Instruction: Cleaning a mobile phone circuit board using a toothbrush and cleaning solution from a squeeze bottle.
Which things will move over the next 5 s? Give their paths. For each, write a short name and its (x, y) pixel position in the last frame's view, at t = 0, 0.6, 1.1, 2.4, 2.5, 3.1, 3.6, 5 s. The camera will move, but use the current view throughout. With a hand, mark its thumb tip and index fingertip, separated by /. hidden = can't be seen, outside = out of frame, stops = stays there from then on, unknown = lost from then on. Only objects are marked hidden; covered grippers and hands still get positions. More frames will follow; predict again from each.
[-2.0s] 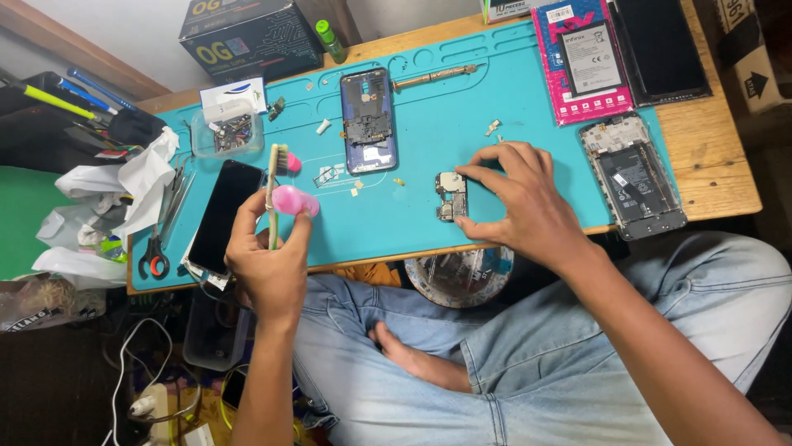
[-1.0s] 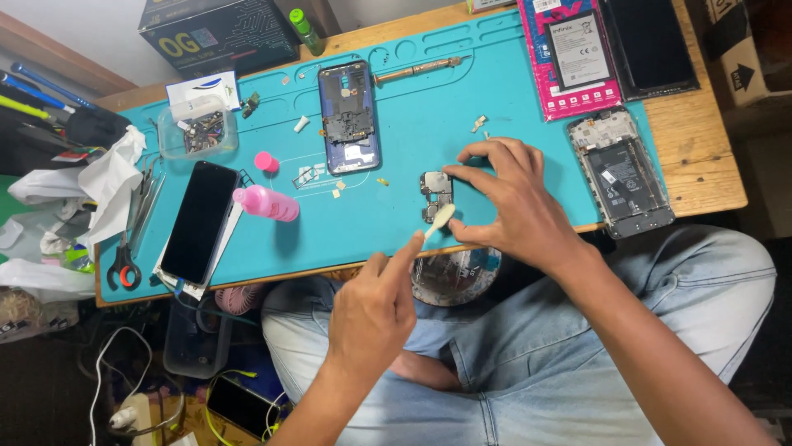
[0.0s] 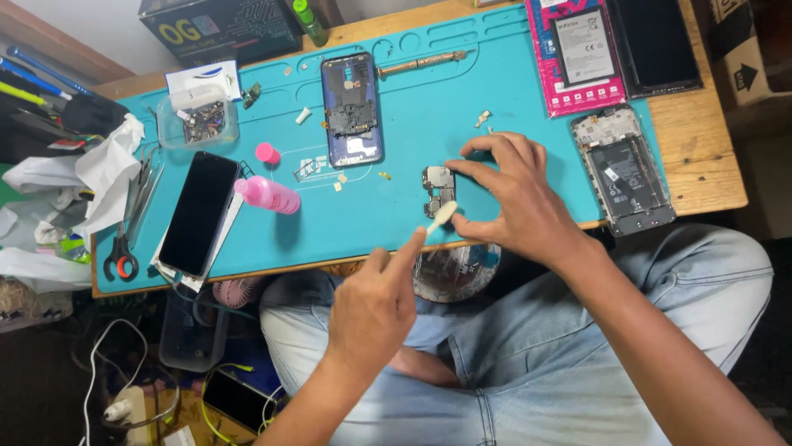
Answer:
cream and green toothbrush: (424, 237) (404, 196) (407, 209) (416, 212) (418, 206) (413, 187) (421, 223) (428, 227)
left hand: (404, 267)/(423, 234) (375, 222)/(406, 192) (379, 244)/(406, 212) (391, 245)/(416, 212) (391, 241)/(419, 206) (393, 217)/(417, 185) (401, 257)/(423, 225) (405, 255)/(431, 222)
right hand: (453, 217)/(451, 171) (460, 218)/(442, 172) (458, 216)/(443, 172) (458, 217)/(442, 165) (457, 217)/(444, 151) (457, 215)/(447, 142) (455, 217)/(439, 165) (456, 213)/(434, 167)

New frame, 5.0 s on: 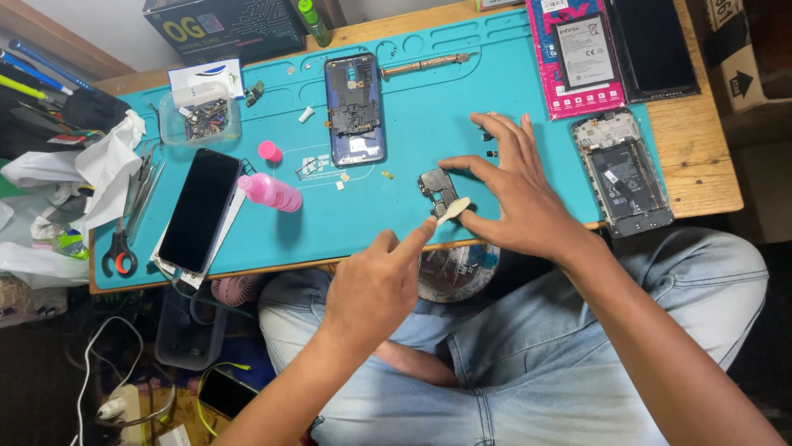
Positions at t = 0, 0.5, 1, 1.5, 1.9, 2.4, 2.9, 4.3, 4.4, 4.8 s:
cream and green toothbrush: (432, 228) (411, 230) (412, 205) (385, 206) (406, 161) (408, 170) (243, 231) (363, 223) (370, 222) (390, 206)
pink squeeze bottle: (272, 193) (272, 193) (272, 193) (272, 193) (272, 193) (272, 193) (272, 193) (365, 203) (372, 203) (386, 197)
left hand: (409, 255)/(436, 223) (390, 260)/(406, 232) (389, 232)/(408, 202) (402, 228)/(392, 200) (429, 187)/(430, 184) (416, 190)/(417, 182) (300, 211)/(234, 199) (363, 221)/(356, 192) (364, 223)/(363, 191) (378, 215)/(380, 183)
right hand: (460, 214)/(439, 168) (457, 216)/(441, 172) (458, 216)/(441, 170) (448, 218)/(447, 170) (450, 209)/(448, 169) (444, 228)/(442, 170) (457, 221)/(439, 174) (455, 202)/(450, 175) (452, 202)/(452, 176) (453, 200)/(458, 174)

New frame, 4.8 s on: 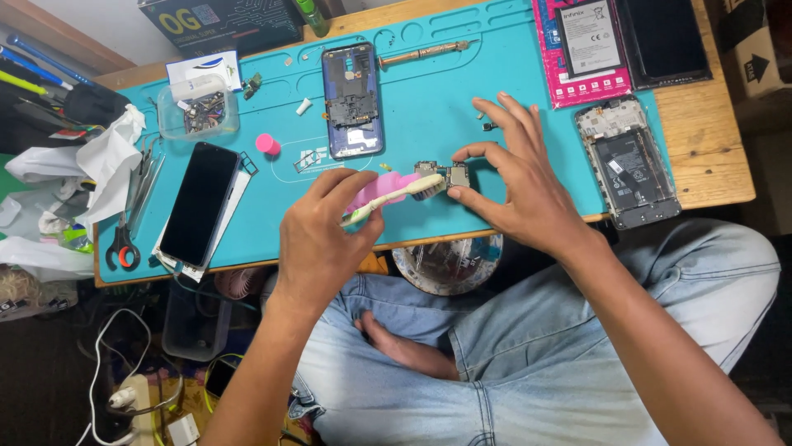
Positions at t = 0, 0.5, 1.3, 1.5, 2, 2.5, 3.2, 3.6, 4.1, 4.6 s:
cream and green toothbrush: (386, 199) (390, 196) (397, 197) (393, 195) (227, 204) (225, 224) (401, 206) (407, 206) (400, 205) (424, 217)
pink squeeze bottle: (381, 191) (380, 190) (381, 188) (379, 189) (285, 187) (279, 192) stops
left hand: (374, 208)/(375, 177) (370, 207)/(374, 174) (365, 210)/(376, 177) (372, 208)/(377, 174) (298, 196)/(272, 178) (276, 218)/(245, 206) (390, 253)/(393, 203) (398, 250)/(399, 204) (393, 252)/(393, 203) (410, 262)/(418, 211)
right hand: (450, 193)/(455, 166) (450, 190)/(460, 165) (454, 190)/(459, 164) (450, 192)/(457, 164) (451, 195)/(456, 167) (461, 193)/(460, 170) (458, 198)/(465, 176) (457, 197)/(465, 176) (457, 199)/(466, 177) (463, 199)/(466, 185)

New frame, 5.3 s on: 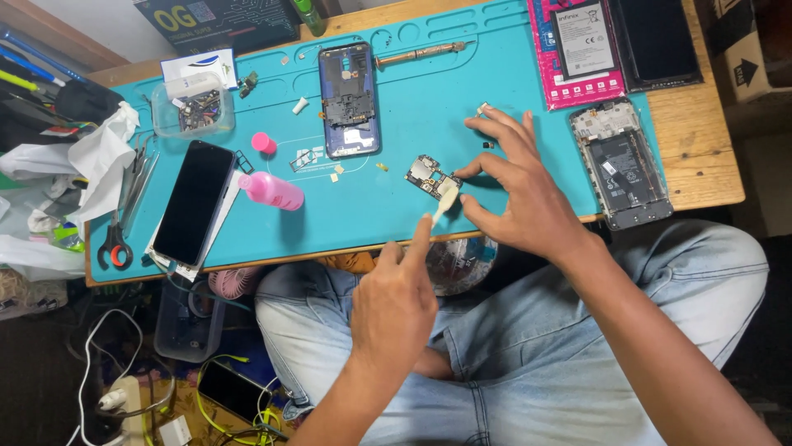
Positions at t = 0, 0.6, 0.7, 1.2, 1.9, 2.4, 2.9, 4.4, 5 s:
cream and green toothbrush: (432, 224) (424, 202) (420, 197) (433, 193) (414, 189) (423, 198) (408, 207) (429, 197) (407, 208)
left hand: (414, 266)/(426, 218) (406, 244)/(417, 195) (404, 241)/(412, 191) (405, 237)/(428, 185) (396, 233)/(409, 185) (405, 241)/(415, 193) (391, 250)/(401, 203) (409, 240)/(423, 190) (391, 250)/(401, 203)
right hand: (464, 196)/(460, 186) (443, 204)/(464, 162) (447, 202)/(467, 169) (446, 197)/(463, 135) (449, 198)/(461, 144) (448, 199)/(461, 152) (450, 198)/(458, 156) (446, 201)/(456, 157) (446, 199)/(460, 178)

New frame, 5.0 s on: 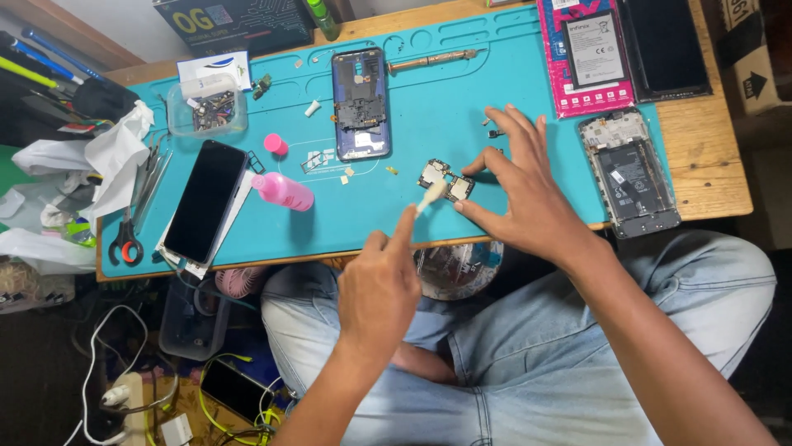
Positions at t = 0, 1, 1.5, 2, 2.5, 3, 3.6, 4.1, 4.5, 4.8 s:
cream and green toothbrush: (416, 212) (410, 200) (420, 204) (378, 198) (233, 225) (261, 222) stops
phone circuit board: (445, 181) (444, 181) (442, 179) (442, 177) (441, 181) (441, 180) (402, 158) (420, 175) (405, 165) (412, 182)
left hand: (399, 253)/(410, 206) (393, 241)/(403, 195) (401, 245)/(413, 197) (364, 234)/(365, 194) (223, 250)/(223, 218) (292, 248)/(293, 227) (376, 169)/(378, 159) (394, 185)/(395, 182) (378, 178)/(382, 174) (390, 191)/(390, 184)
right hand: (455, 204)/(469, 183) (466, 195)/(469, 186) (447, 204)/(468, 185) (450, 204)/(465, 184) (451, 207)/(463, 176) (455, 200)/(465, 178) (500, 161)/(497, 164) (497, 159)/(520, 129) (474, 140)/(467, 145) (446, 174)/(445, 175)

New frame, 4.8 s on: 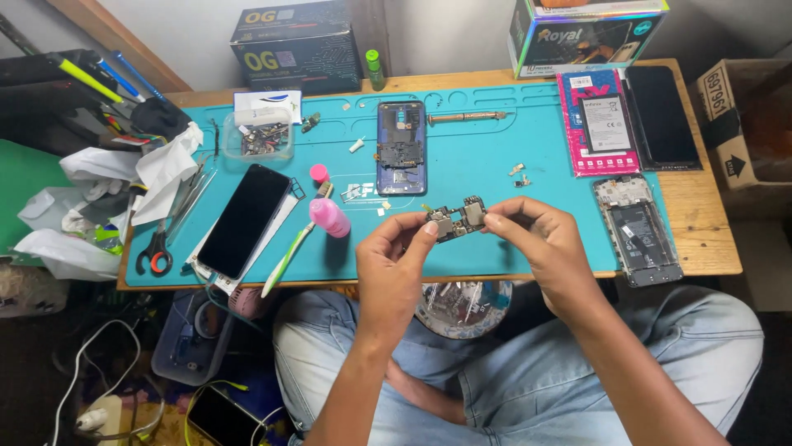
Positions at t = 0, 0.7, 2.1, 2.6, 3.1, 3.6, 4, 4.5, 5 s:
phone circuit board: (455, 219) (521, 176) (551, 179) (638, 175) (648, 180) (642, 177) (647, 178) (638, 180) (636, 184)
white tissue: (166, 171) (166, 171) (354, 298) (421, 280) (464, 165) (480, 144) (482, 209) (493, 205) (474, 182)
left hand: (437, 224)/(436, 219) (583, 346)/(583, 265) (353, 290)/(335, 290) (404, 284)/(433, 257) (463, 198)/(487, 172) (481, 161)/(492, 151) (472, 227)/(503, 212) (480, 216)/(506, 202) (465, 195)/(488, 183)
right hand: (487, 215)/(483, 216) (538, 191)/(501, 186) (578, 194)/(561, 194) (666, 195)/(646, 187) (677, 198)/(658, 196) (674, 193)/(651, 190) (676, 193)/(663, 199) (672, 194)/(648, 189) (668, 198)/(646, 196)

